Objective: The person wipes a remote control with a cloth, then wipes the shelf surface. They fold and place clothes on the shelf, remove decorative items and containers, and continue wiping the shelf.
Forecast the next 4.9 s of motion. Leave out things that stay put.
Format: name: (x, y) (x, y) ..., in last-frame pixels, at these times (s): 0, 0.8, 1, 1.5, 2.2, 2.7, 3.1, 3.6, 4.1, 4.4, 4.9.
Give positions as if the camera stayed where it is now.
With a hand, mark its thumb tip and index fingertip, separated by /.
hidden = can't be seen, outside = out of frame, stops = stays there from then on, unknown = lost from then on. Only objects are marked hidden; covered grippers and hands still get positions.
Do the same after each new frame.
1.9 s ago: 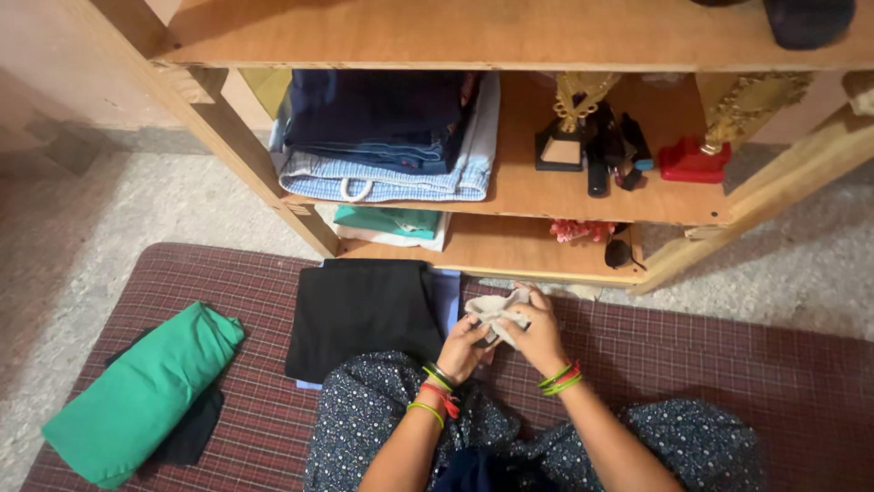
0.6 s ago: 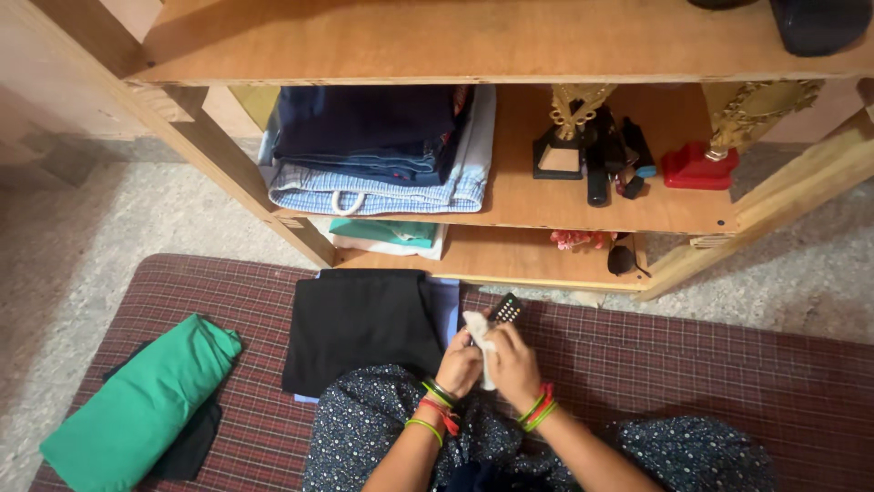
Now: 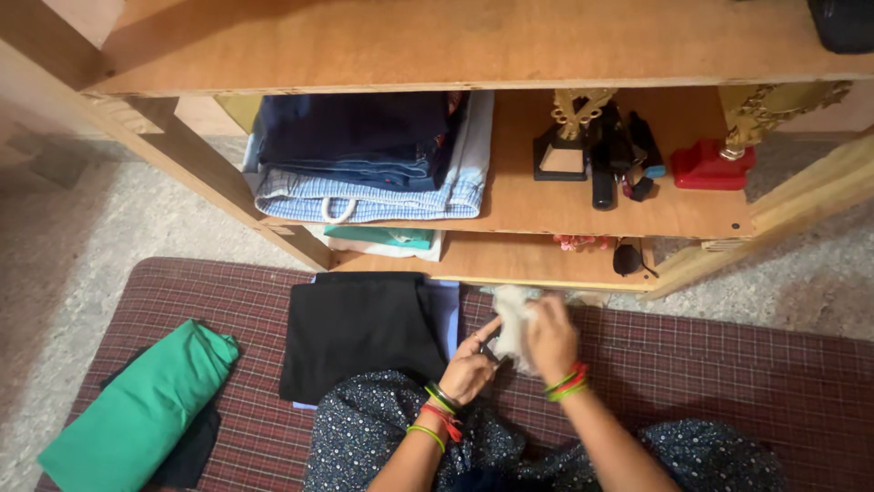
small white cloth: (511, 323) (496, 304) (490, 315) (545, 317) (538, 340) (534, 335) (547, 336) (536, 339) (482, 343) (518, 309) (491, 320)
black remote with orange and white buttons: (496, 343) (493, 333) (491, 329) (483, 316) outside outside outside outside stops
slim plain black remote: hidden hidden hidden (478, 389) (478, 389) (478, 389) (487, 365) (496, 339) (506, 310) (501, 348) (483, 353)
left hand: (494, 364)/(506, 317) (481, 355)/(488, 325) (481, 344)/(485, 317) (477, 362)/(475, 298) outside outside (556, 329)/(556, 288) (486, 365)/(472, 340) (489, 336)/(493, 323) (489, 350)/(503, 340) (465, 341)/(484, 329)
right hand: (534, 317)/(530, 309) (519, 324)/(504, 313) (500, 339)/(487, 333) (574, 314)/(560, 288) (563, 331)/(542, 311) (559, 326)/(540, 306) (554, 322)/(563, 312) (541, 325)/(551, 320) (503, 365)/(486, 341) (538, 339)/(522, 304) (516, 343)/(505, 308)

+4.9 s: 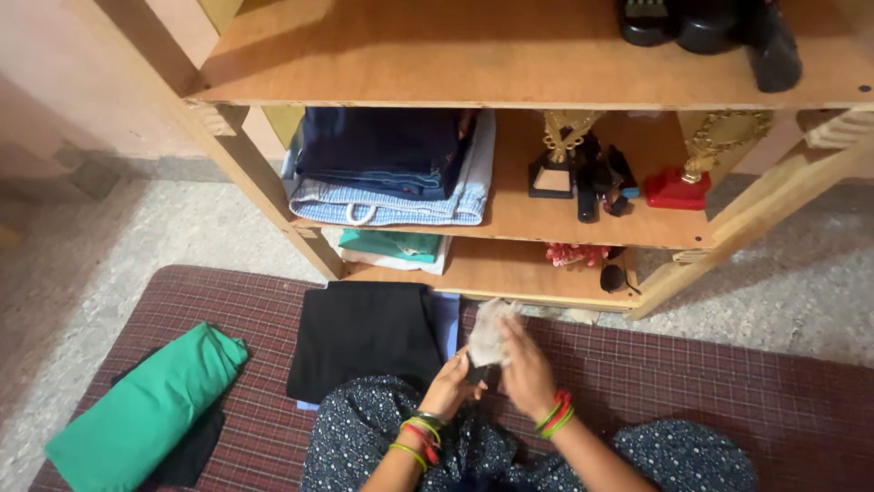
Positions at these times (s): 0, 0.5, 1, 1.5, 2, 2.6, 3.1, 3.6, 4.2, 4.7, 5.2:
small white cloth: (489, 332) (511, 325) (514, 326) (526, 341) (528, 351) (548, 354) (549, 347) (548, 349) (522, 337) (503, 345) (513, 349)
slim plain black remote: (481, 366) (496, 360) (500, 362) (507, 357) (508, 360) (524, 364) (523, 367) (522, 369) (507, 366) (498, 362) (505, 366)
left hand: (464, 354)/(482, 345) (482, 357)/(496, 345) (486, 362)/(502, 355) (486, 365)/(505, 350) (490, 369)/(508, 354) (499, 377)/(516, 364) (498, 382)/(512, 366) (502, 384)/(516, 367) (492, 368)/(506, 354) (482, 361)/(498, 353) (494, 377)/(503, 358)
right hand: (513, 355)/(502, 320) (516, 350)/(514, 338) (521, 351)/(517, 339) (531, 336)/(531, 322) (534, 334)/(537, 325) (560, 326)/(564, 319) (554, 327)/(554, 317) (554, 323)/(560, 314) (527, 343)/(522, 324) (509, 354)/(503, 336) (514, 351)/(511, 335)

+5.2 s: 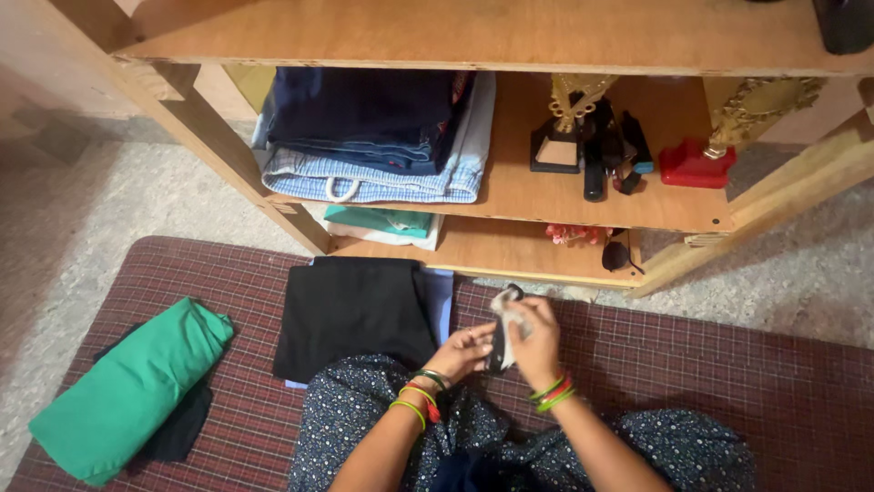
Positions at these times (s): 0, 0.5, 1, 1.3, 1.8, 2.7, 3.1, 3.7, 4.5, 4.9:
small white cloth: (508, 320) (502, 328) (496, 336) (513, 324) (525, 317) (510, 320) (531, 306) (510, 320) (460, 351) (479, 331)
slim plain black remote: (500, 335) (496, 329) (494, 304) (499, 324) (503, 326) (501, 335) (508, 330) (490, 329) (491, 315) (489, 320)
left hand: (488, 346)/(498, 327) (486, 342)/(495, 318) (483, 339)/(488, 315) (487, 348)/(495, 320) (488, 349)/(498, 322) (489, 347)/(500, 325) (491, 347)/(503, 326) (481, 327)/(494, 318) (471, 323)/(487, 327) (468, 317)/(483, 326)
right hand: (510, 322)/(506, 306) (505, 326)/(503, 310) (497, 333)/(498, 317) (515, 320)/(519, 303) (528, 314)/(531, 302) (518, 326)/(513, 307) (540, 305)/(542, 288) (519, 323)/(516, 305) (476, 360)/(466, 346) (490, 341)/(480, 324)

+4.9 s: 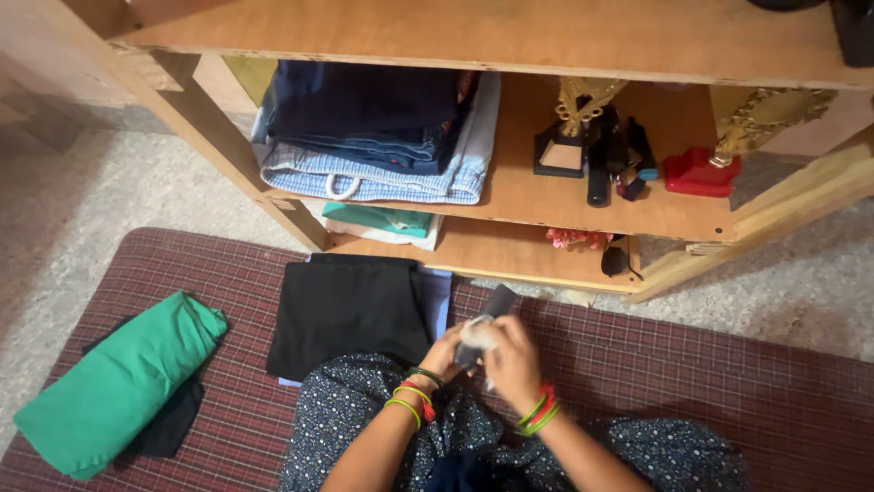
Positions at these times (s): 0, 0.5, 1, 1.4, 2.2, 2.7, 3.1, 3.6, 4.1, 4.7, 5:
small white cloth: (478, 335) (469, 339) (480, 332) (488, 324) (503, 315) (462, 342) (450, 357) (459, 345) (478, 333) (478, 335) (494, 324)
slim plain black remote: (488, 323) (487, 317) (491, 335) (484, 345) (484, 341) (485, 312) (484, 321) (498, 324) (492, 323) (492, 322) (482, 332)
left hand: (466, 320)/(481, 329) (464, 320)/(480, 320) (470, 324)/(487, 323) (472, 330)/(487, 323) (474, 328)/(491, 325) (445, 310)/(479, 306) (431, 309)/(484, 312) stops
right hand: (488, 345)/(479, 328) (483, 351)/(472, 335) (494, 343)/(483, 326) (501, 337)/(492, 318) (516, 324)/(504, 310) (477, 349)/(467, 340) (461, 369)/(455, 357) (469, 356)/(464, 340) (475, 346)/(476, 331) (475, 349)/(479, 332) (488, 333)/(495, 317)

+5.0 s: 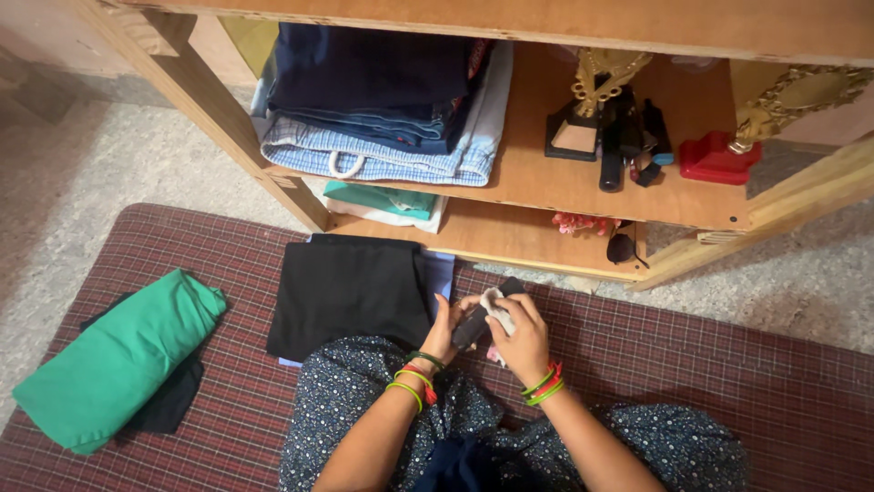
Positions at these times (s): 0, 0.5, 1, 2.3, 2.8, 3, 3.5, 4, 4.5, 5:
small white cloth: (496, 309) (516, 288) (530, 304) (524, 306) (508, 320) (501, 327) (502, 324) (500, 326) (501, 315) (466, 330)
slim plain black remote: (482, 317) (488, 323) (493, 321) (496, 309) (487, 315) (478, 316) (484, 317) (481, 316) (483, 315) (462, 306)
left hand: (437, 294)/(486, 300) (449, 300)/(495, 305) (479, 323)/(495, 308) (488, 332)/(496, 304) (487, 328)/(492, 304) (486, 326)/(488, 300) (487, 331)/(491, 305) (487, 328)/(490, 304) (485, 325)/(492, 304) (451, 296)/(465, 295)
right hand: (489, 318)/(497, 302) (522, 305)/(517, 284) (536, 294)/(538, 278) (528, 293)/(524, 279) (511, 304)/(508, 298) (507, 316)/(504, 304) (508, 314)/(503, 298) (507, 314)/(504, 300) (509, 314)/(507, 301) (479, 341)/(466, 330)

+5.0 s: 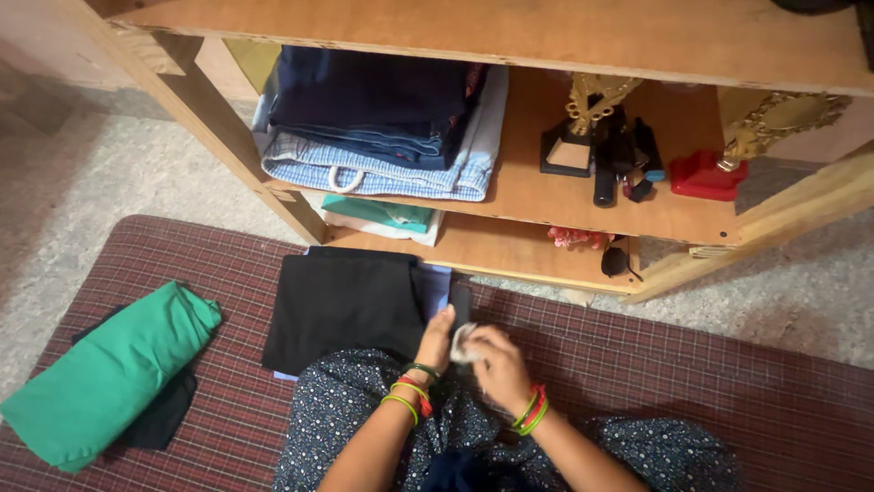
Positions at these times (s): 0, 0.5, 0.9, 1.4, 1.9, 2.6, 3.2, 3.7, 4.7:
small white cloth: (464, 344) (468, 343) (479, 350) (505, 340) (504, 338) (500, 344) (480, 359) (466, 380) (418, 329)
slim plain black remote: (460, 320) (466, 332) (466, 333) (479, 347) (474, 353) (471, 360) (472, 352) (468, 331) (415, 326)
left hand: (449, 310)/(464, 309) (458, 315)/(465, 316) (451, 312)/(470, 306) (483, 336)/(491, 314) (483, 335)/(489, 314) (477, 333)/(493, 316) (471, 326)/(489, 325) (457, 314)/(474, 319) (413, 326)/(452, 311)
right hand: (478, 355)/(465, 345) (479, 355)/(470, 345) (484, 348)/(478, 334) (508, 327)/(509, 314) (507, 328)/(504, 316) (503, 329)/(507, 318) (481, 343)/(483, 336) (474, 372)/(464, 356) (424, 317)/(424, 287)

